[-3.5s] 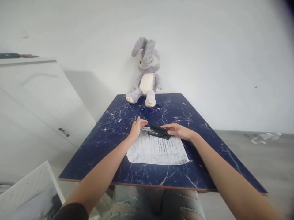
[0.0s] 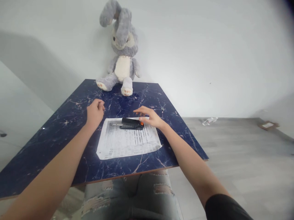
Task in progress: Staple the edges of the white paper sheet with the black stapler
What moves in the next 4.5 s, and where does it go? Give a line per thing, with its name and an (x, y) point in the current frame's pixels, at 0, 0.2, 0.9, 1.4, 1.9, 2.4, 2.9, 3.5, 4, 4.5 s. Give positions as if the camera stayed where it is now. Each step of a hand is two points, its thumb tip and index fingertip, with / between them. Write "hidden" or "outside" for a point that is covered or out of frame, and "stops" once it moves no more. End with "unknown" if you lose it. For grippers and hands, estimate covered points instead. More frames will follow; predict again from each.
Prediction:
black stapler: (131, 124) (131, 124) (132, 121) (133, 121) (133, 120) (133, 120) (137, 118) (136, 117) (163, 110) (161, 120)
strip of staples: hidden (113, 106) (116, 117) hidden hidden hidden hidden hidden hidden hidden
left hand: (101, 104)/(104, 104) (111, 105)/(115, 107) (123, 121)/(124, 119) (124, 121)/(125, 120) (124, 122)/(125, 120) (124, 122)/(124, 121) (122, 122)/(124, 118) (125, 117)/(127, 113) (126, 118)/(129, 116) (125, 115)/(129, 116)
right hand: (138, 120)/(134, 113) (132, 129)/(129, 122) (134, 124)/(132, 120) (134, 123)/(133, 119) (135, 123)/(133, 118) (135, 122)/(134, 118) (138, 121)/(136, 116) (138, 119)/(137, 113) (164, 111)/(162, 109) (162, 122)/(157, 122)

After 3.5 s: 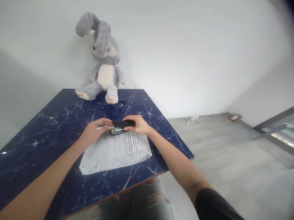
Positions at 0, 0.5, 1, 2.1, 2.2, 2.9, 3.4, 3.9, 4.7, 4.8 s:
black stapler: (122, 126) (149, 116) (148, 125) (144, 128) (145, 127) (145, 133) stops
left hand: (111, 127)/(113, 123) (112, 128)/(116, 125) (111, 125)/(116, 125) (127, 154)/(133, 143) (126, 155)/(132, 144) (136, 159)/(143, 143) (137, 163)/(144, 143) (137, 159)/(145, 141) stops
right hand: (125, 128)/(123, 122) (150, 116)/(148, 115) (150, 127)/(145, 128) (145, 131)/(142, 129) (146, 130)/(142, 128) (146, 137)/(143, 135) stops

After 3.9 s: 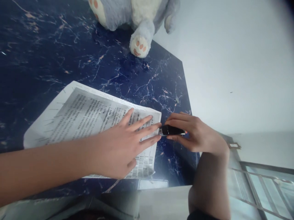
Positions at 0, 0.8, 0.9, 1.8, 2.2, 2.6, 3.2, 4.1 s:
black stapler: (172, 130) (172, 129) (172, 128) (163, 129) (159, 129) (158, 129) (161, 127) (165, 123)
left hand: (139, 158)/(163, 140) (138, 154)/(160, 139) (138, 155)/(159, 137) (137, 156)/(157, 142) (136, 155)/(157, 143) (135, 156)/(157, 143) (136, 157)/(157, 143) (130, 148)/(157, 137)
right hand: (170, 136)/(165, 130) (168, 135)/(166, 130) (168, 136)/(165, 131) (161, 119)/(161, 125) (157, 126)/(161, 133) (156, 128)/(160, 134) (152, 129)/(154, 132) (166, 131)/(169, 128)

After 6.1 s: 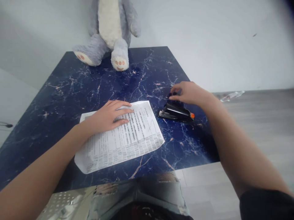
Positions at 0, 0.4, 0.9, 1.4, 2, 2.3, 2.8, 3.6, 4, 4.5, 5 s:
left hand: (127, 120)/(134, 113) (128, 118)/(134, 113) (127, 114)/(131, 109) (127, 114)/(131, 109) (126, 120)/(131, 112) (128, 120)/(133, 111) (129, 120)/(134, 110) (130, 124)/(134, 113) (129, 125)/(133, 115) (128, 119)/(131, 114) (128, 119)/(133, 113)
right hand: (171, 96)/(172, 93) (176, 95)/(173, 96) (177, 88)/(173, 82) (176, 91)/(173, 89) (175, 112)/(165, 105) (190, 120)/(172, 112) (176, 123)/(167, 114) (172, 90)/(170, 88) (168, 90)/(169, 87) (178, 116)/(175, 107) (178, 97)/(176, 94)

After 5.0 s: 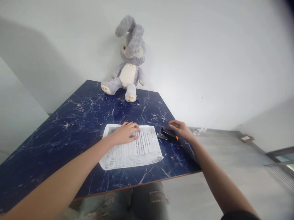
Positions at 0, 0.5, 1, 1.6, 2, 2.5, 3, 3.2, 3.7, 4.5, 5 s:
black stapler: (169, 136) (169, 136) (169, 136) (167, 135) (167, 135) (166, 134) (150, 122) (138, 127) (140, 129) (136, 123) (157, 117)
strip of staples: hidden hidden (145, 118) (109, 110) (101, 112) stops
left hand: (138, 136)/(141, 132) (138, 137)/(141, 133) (138, 137)/(140, 133) (138, 138)/(141, 133) (137, 137)/(141, 132) (138, 137)/(140, 131) (133, 128)/(138, 126) (127, 120)/(131, 119) (127, 114)/(132, 119) (129, 117)/(132, 118) (132, 118)/(131, 118)
right hand: (170, 126)/(168, 124) (160, 120)/(159, 119) (146, 120)/(145, 119) (112, 113)/(110, 113) (106, 117)/(106, 114) (163, 139)/(163, 132) (150, 125)/(152, 125) (139, 132)/(140, 130) (148, 127)/(141, 125) (145, 127)/(135, 125) (157, 119)/(158, 117)

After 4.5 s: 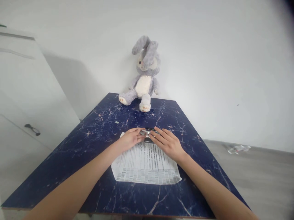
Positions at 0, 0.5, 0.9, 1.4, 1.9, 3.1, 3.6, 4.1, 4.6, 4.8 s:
black stapler: (149, 136) (173, 129) (153, 151) (152, 154) (152, 154) (158, 141) stops
strip of staples: hidden (145, 134) (144, 132) (153, 143) (173, 127) (175, 129) stops
strip of staples: (117, 122) (117, 122) (117, 122) (117, 122) hidden (139, 134) (151, 135) hidden hidden hidden
left hand: (142, 129)/(145, 130) (144, 130)/(145, 130) (145, 132)/(142, 131) (151, 145)/(152, 144) (120, 123)/(122, 119) (143, 133)/(145, 133) (145, 135)/(152, 132) (148, 141)/(147, 139) (148, 144)/(148, 142) (148, 143)/(149, 143)
right hand: (159, 141)/(148, 138) (173, 132)/(175, 130) (153, 157)/(155, 151) (151, 147)/(151, 141) (178, 129)/(175, 128) (160, 144)/(159, 139) stops

